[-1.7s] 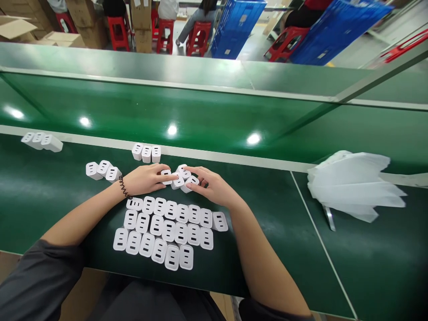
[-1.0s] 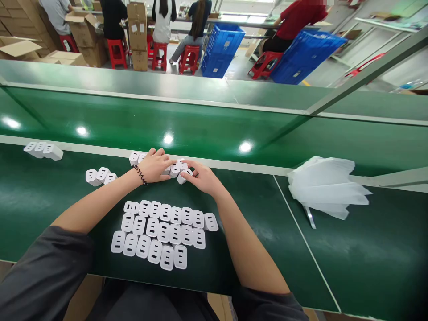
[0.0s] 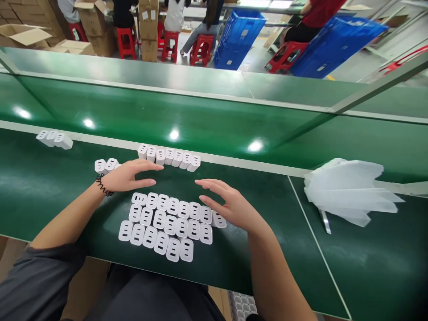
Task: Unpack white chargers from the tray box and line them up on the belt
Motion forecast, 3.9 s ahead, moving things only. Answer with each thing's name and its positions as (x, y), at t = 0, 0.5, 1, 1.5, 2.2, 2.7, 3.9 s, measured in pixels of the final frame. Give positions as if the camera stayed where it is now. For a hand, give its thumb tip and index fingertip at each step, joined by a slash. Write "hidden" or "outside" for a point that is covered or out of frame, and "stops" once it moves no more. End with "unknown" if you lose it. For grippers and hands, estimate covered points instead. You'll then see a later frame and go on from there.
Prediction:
white charger: (173, 206) (173, 206) (173, 206) (173, 206) (173, 206) (178, 190) (173, 199)
left hand: (155, 181)/(163, 168) (139, 201)/(149, 188) (141, 192)/(154, 185) (151, 198)/(164, 193) (153, 198)/(166, 199) (151, 194)/(163, 193) (150, 194)/(162, 193)
right hand: (202, 195)/(194, 182) (179, 205)/(167, 199) (179, 205)/(167, 201) (180, 206)/(169, 198) (184, 204)/(171, 201) (188, 193)/(177, 185) (175, 201)/(169, 200)

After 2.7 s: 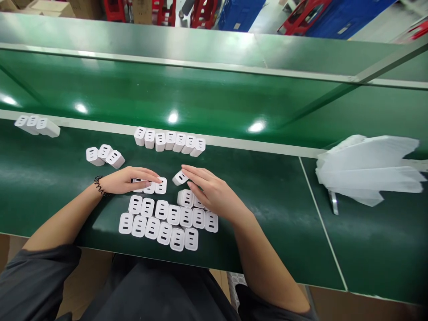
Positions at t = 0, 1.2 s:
white charger: (181, 177) (175, 188)
right hand: (192, 182)/(179, 173) (178, 191)/(171, 190)

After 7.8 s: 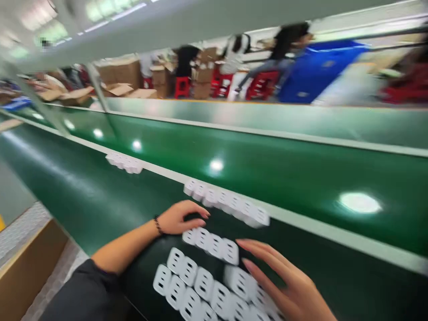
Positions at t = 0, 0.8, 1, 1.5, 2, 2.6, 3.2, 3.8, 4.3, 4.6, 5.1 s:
white charger: (191, 235) (192, 235) (192, 238) (192, 235) (193, 235) (192, 234) (192, 220) (188, 221) (179, 211) (179, 208) (147, 174)
white charger: (215, 245) (220, 245) (220, 246) (223, 245) (223, 245) (223, 245) (223, 245) (205, 219) (190, 213) (189, 210) (156, 175)
left hand: (208, 225)/(211, 218) (205, 258)/(221, 237) (204, 258)/(221, 239) (198, 258)/(216, 231) (195, 257)/(214, 230) (191, 252)/(209, 228) (201, 231)/(211, 215) (195, 216)/(202, 210) (189, 208)/(191, 205) (185, 220)/(196, 211) (153, 179)/(160, 176)
right hand: (252, 267)/(241, 251) (239, 264)/(229, 241) (236, 263)/(227, 239) (231, 265)/(228, 242) (229, 267)/(227, 250) (226, 269)/(222, 255) (229, 269)/(231, 238) (232, 265)/(234, 240) (235, 264)/(233, 241) (235, 265)/(230, 245) (237, 263)/(230, 246)

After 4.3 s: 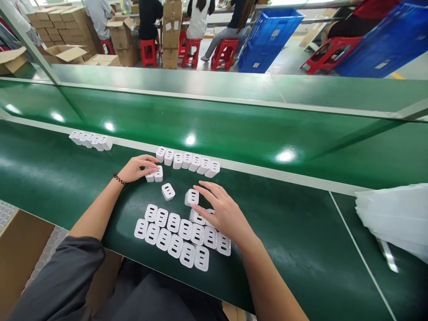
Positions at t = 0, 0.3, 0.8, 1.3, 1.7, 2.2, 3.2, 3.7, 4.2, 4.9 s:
white charger: (150, 176) (150, 174) (116, 150) (111, 146) stops
white charger: (168, 192) (168, 192) (168, 192) (168, 192) (179, 191) (196, 192) (208, 184) (207, 185) (205, 190) (224, 171)
white charger: (158, 174) (158, 173) (125, 150) (119, 145) stops
white charger: (192, 197) (192, 197) (192, 198) (192, 198) (189, 195) (210, 194) (223, 191) (221, 191) (217, 191) (233, 178)
left hand: (158, 171)/(160, 169) (157, 183)/(165, 173) (123, 154)/(130, 150) (149, 169)/(148, 160) (177, 200)/(184, 183) (173, 184)/(178, 173) (213, 186)/(201, 181) (209, 197)/(206, 180) (198, 200)/(200, 178) (161, 191)/(166, 181)
right hand: (195, 202)/(193, 188) (194, 204)/(191, 191) (195, 202)/(191, 192) (193, 205)/(190, 197) (191, 204)/(186, 191) (203, 196)/(198, 185) (214, 193)/(213, 184) (213, 198)/(213, 185) (209, 199)/(209, 187) (228, 181)/(240, 161)

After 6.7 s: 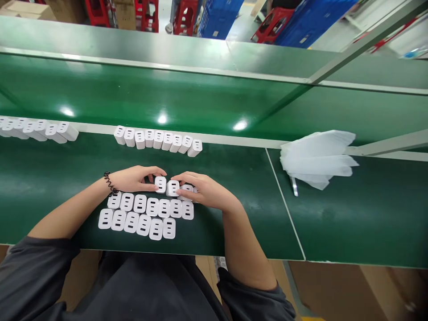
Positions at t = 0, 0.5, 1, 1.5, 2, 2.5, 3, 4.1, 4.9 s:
white charger: (160, 185) (161, 182) (159, 181) (159, 180) (158, 179) (157, 180) (155, 184) (146, 178) (145, 180)
white charger: (173, 188) (177, 184) (177, 184) (177, 184) (177, 184) (177, 184) (169, 183) (157, 178) (156, 180)
white charger: (187, 190) (187, 190) (187, 190) (186, 188) (185, 180) (181, 184) (177, 186) (167, 180) (166, 182)
white charger: hidden (201, 194) (202, 194) (200, 195) (200, 195) (200, 195) (198, 192) (179, 181) (176, 184)
left hand: (159, 187)/(166, 176) (164, 192)/(166, 172) (158, 187)/(165, 174) (160, 188)/(167, 173) (161, 189)/(167, 170) (149, 179)/(169, 171) (158, 191)/(171, 171) (151, 188)/(163, 168) (153, 188)/(161, 173)
right hand: (177, 191)/(171, 181) (199, 201)/(190, 181) (201, 206)/(192, 186) (188, 196)/(185, 184) (185, 185)/(180, 175) (180, 194)/(174, 176) (196, 200)/(188, 185) (177, 193)/(170, 170) (174, 194)/(166, 175)

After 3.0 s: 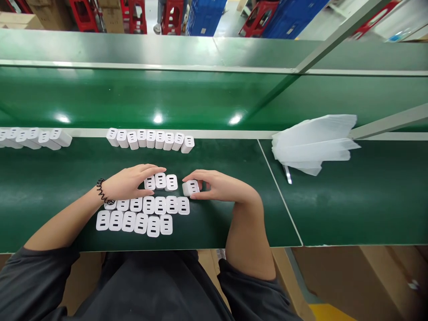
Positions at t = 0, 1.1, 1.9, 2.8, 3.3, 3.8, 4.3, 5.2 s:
white charger: (150, 183) (142, 178) (140, 180) stops
white charger: (160, 180) (149, 176) (149, 178) (147, 176) (139, 161) (129, 156) (116, 160) (116, 166)
white charger: (171, 183) (162, 178) (161, 180) (160, 178) (157, 167) (157, 167) (154, 163) (130, 164)
white charger: (191, 187) (173, 178) stops
left hand: (153, 190)/(165, 169) (147, 187)/(157, 167) (149, 187)/(156, 172) (156, 185)/(160, 171) (150, 168)/(148, 159) (141, 164)/(140, 151) (128, 169)/(131, 152) (133, 174)/(137, 159)
right hand: (191, 195)/(183, 181) (172, 190)/(164, 168) (169, 191)/(160, 173) (170, 186)/(163, 166) (172, 186)/(164, 164) (176, 163)/(170, 157) (152, 163)/(150, 160) (147, 165)/(141, 157)

